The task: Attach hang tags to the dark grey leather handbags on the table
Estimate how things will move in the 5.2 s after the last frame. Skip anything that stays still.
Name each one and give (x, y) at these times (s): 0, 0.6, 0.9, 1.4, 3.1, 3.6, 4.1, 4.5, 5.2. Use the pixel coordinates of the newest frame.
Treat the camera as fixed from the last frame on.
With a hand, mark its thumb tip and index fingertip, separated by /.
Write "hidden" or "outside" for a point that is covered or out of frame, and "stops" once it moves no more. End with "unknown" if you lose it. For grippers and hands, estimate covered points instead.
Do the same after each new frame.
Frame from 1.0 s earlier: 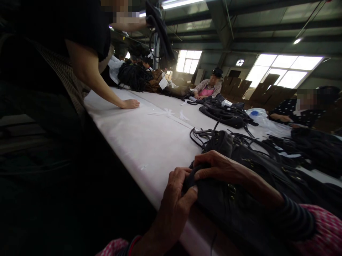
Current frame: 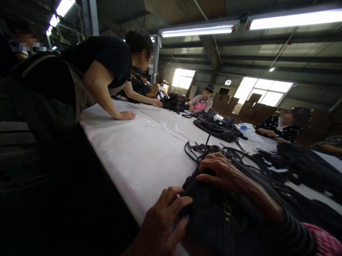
dark grey leather handbag with brass buckles: (248, 213) (247, 203) (249, 205) (251, 202) (270, 211) (262, 205) (276, 221) stops
left hand: (185, 218)/(195, 203) (215, 207)/(205, 213) (212, 200)/(207, 203) (217, 207)/(218, 183) (216, 150)/(207, 148) (211, 148)/(207, 153) (219, 149)/(214, 140) (221, 155)/(219, 146) (234, 182)/(220, 162)
right hand: (197, 179)/(203, 176) (216, 174)/(212, 166) (214, 170)/(218, 171) (207, 165)/(206, 155) (193, 196)/(190, 178) (191, 192)/(189, 180) (190, 194)/(188, 179) (181, 215)/(189, 179) (189, 216)/(189, 192)

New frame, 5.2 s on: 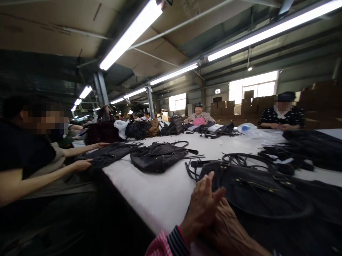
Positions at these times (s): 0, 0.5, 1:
left hand: (220, 183)/(212, 170) (221, 192)/(219, 187) (233, 231)/(237, 201)
right hand: (197, 222)/(194, 202) outside/(236, 225) outside/(276, 206)

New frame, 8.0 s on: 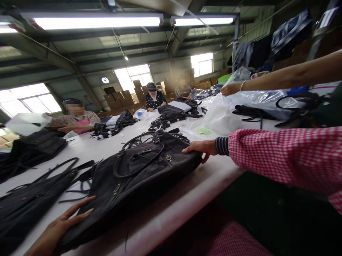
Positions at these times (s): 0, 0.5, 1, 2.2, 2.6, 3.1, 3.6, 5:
dark grey leather handbag with brass buckles: (142, 174) (139, 174) (141, 165) (147, 156) (148, 161) (143, 163) (148, 161) (147, 162)
right hand: (183, 152)/(187, 155) (176, 142)/(184, 146) (175, 133)/(177, 134) (185, 140)/(183, 140) (187, 148)/(190, 151) (185, 156)/(175, 157) (172, 162)/(171, 162) (165, 170)/(157, 160)

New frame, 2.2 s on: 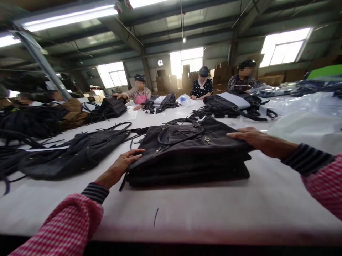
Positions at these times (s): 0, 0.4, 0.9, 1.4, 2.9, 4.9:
dark grey leather handbag with brass buckles: (187, 144) (186, 149) (184, 150) (186, 149) (185, 150) (177, 154)
left hand: (146, 156)/(146, 152) (143, 152)/(145, 150) (162, 168)/(171, 160) (172, 165)/(177, 158) (168, 172)/(190, 169) (165, 159)/(161, 153)
right hand: (235, 143)/(230, 142) (230, 152)/(231, 157) (229, 162)/(216, 158) (209, 160)/(207, 160) (201, 166)/(195, 152) unknown

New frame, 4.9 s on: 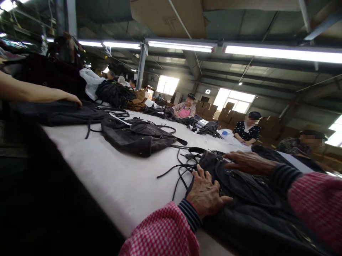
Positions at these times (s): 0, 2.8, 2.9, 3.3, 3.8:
dark grey leather handbag with brass buckles: (254, 203) (247, 188) (248, 188) (263, 197) (261, 199)
left hand: (236, 198)/(217, 182) (217, 172)/(206, 176) (218, 173)/(205, 176) (220, 171)/(212, 181) (200, 182)/(216, 164)

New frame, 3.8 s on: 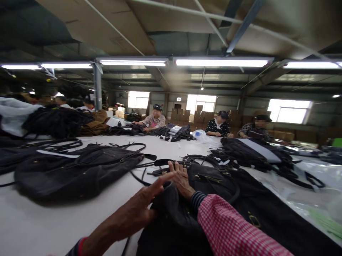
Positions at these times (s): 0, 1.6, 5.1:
dark grey leather handbag with brass buckles: (224, 203) (222, 202) (217, 197)
left hand: (157, 213)/(174, 181) (189, 154)/(187, 160) (199, 173)/(193, 163)
right hand: (165, 173)/(170, 161) (161, 183)/(161, 169) (246, 181)/(247, 180)

